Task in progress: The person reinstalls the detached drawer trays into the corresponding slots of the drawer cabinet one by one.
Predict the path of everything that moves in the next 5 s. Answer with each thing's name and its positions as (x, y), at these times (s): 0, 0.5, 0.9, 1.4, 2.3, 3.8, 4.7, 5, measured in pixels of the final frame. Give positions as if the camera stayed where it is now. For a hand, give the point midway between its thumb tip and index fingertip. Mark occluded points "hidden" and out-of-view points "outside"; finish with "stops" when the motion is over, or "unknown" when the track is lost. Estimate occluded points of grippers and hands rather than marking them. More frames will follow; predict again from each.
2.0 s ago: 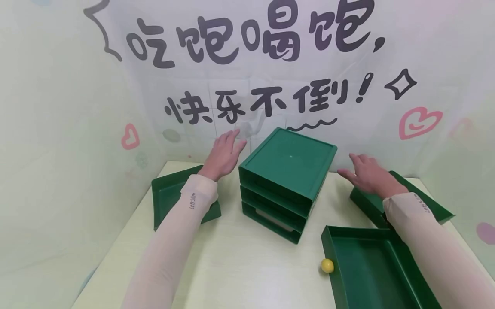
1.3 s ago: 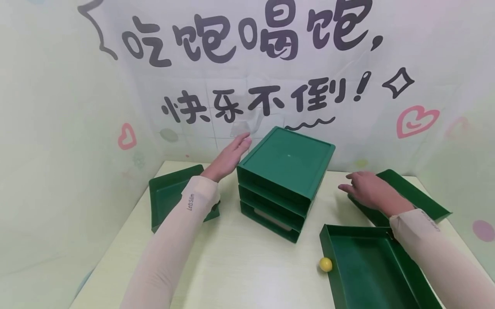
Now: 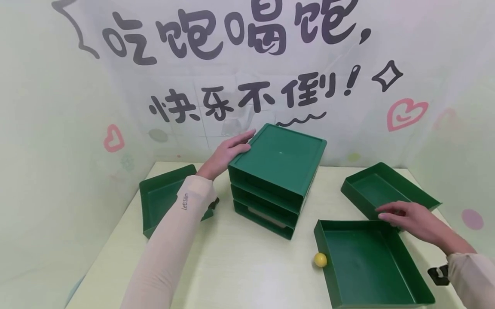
green drawer cabinet: (275, 178) (273, 176) (271, 174) (270, 173) (267, 171) stops
green drawer tray with yellow knob: (368, 263) (368, 263) (369, 263) (367, 262) (347, 249) (339, 244) stops
left hand: (246, 138) (244, 138) (241, 137) (238, 138) (229, 140) (226, 128) (226, 129) (222, 130)
right hand: (371, 213) (378, 225) (375, 224) (374, 221) (337, 201) (365, 212) (378, 235) (377, 242)

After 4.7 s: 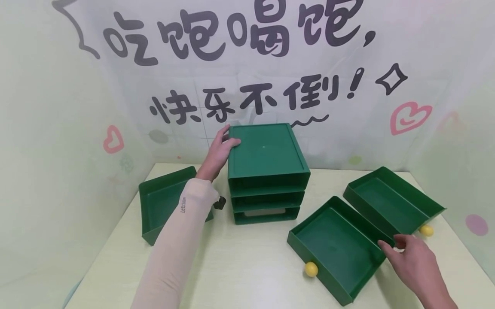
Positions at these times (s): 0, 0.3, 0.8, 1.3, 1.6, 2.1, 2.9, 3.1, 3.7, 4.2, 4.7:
green drawer cabinet: (268, 173) (266, 171) (264, 171) (262, 170) (262, 169) (261, 170) (256, 170) stops
green drawer tray with yellow knob: (340, 249) (340, 248) (340, 248) (335, 243) (333, 239) (330, 236) stops
left hand: (227, 131) (224, 132) (218, 132) (214, 133) (214, 133) (211, 135) (203, 138) stops
right hand: (381, 240) (380, 247) (375, 256) (368, 234) (362, 224) (354, 214) (338, 203) (345, 201) (367, 229) (354, 276) (333, 280)

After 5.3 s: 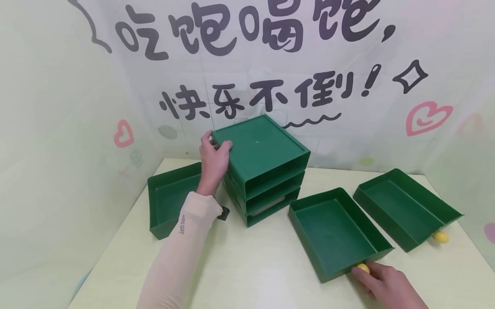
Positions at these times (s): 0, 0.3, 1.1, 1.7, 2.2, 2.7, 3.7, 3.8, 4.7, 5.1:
green drawer tray with yellow knob: (339, 234) (338, 231) (341, 230) (333, 229) (326, 229) (320, 228) (317, 226) (315, 225) (305, 217) (304, 216)
right hand: (346, 275) (351, 265) (363, 259) (361, 255) (354, 251) (347, 249) (345, 245) (344, 244) (332, 233) (332, 232)

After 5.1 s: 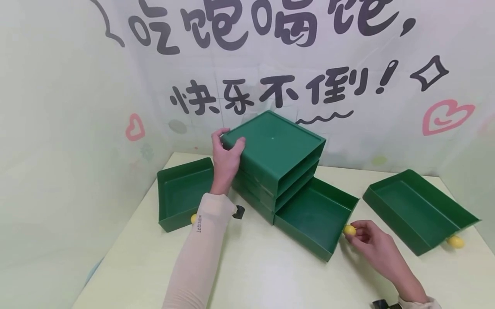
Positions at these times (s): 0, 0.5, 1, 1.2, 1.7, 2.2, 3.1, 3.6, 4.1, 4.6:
green drawer tray with yellow knob: (312, 215) (311, 214) (310, 214) (310, 214) (308, 212) (305, 210) (299, 207) (297, 206) stops
right hand: (341, 232) (337, 229) (335, 230) (335, 229) (331, 227) (324, 223) (310, 215) (303, 211) (302, 209) (299, 208)

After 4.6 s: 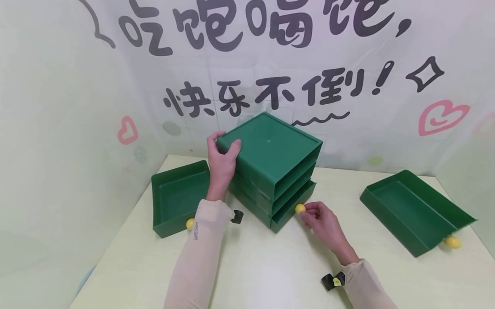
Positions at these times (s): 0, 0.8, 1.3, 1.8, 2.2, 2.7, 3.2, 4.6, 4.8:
right hand: (296, 211) (292, 208) (290, 206) (289, 205) (298, 206) (351, 204) (423, 210) unknown

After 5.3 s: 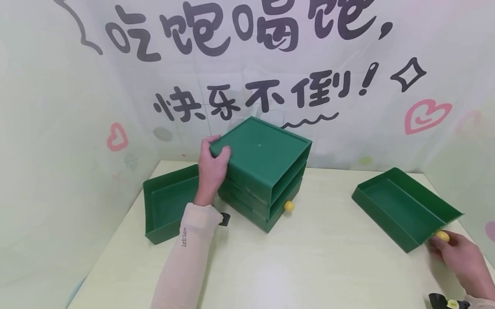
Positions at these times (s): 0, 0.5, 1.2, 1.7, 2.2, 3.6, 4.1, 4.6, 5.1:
green drawer tray with yellow knob: (406, 209) (406, 208) (408, 208) hidden hidden (373, 198) (358, 199) (352, 199) (344, 201)

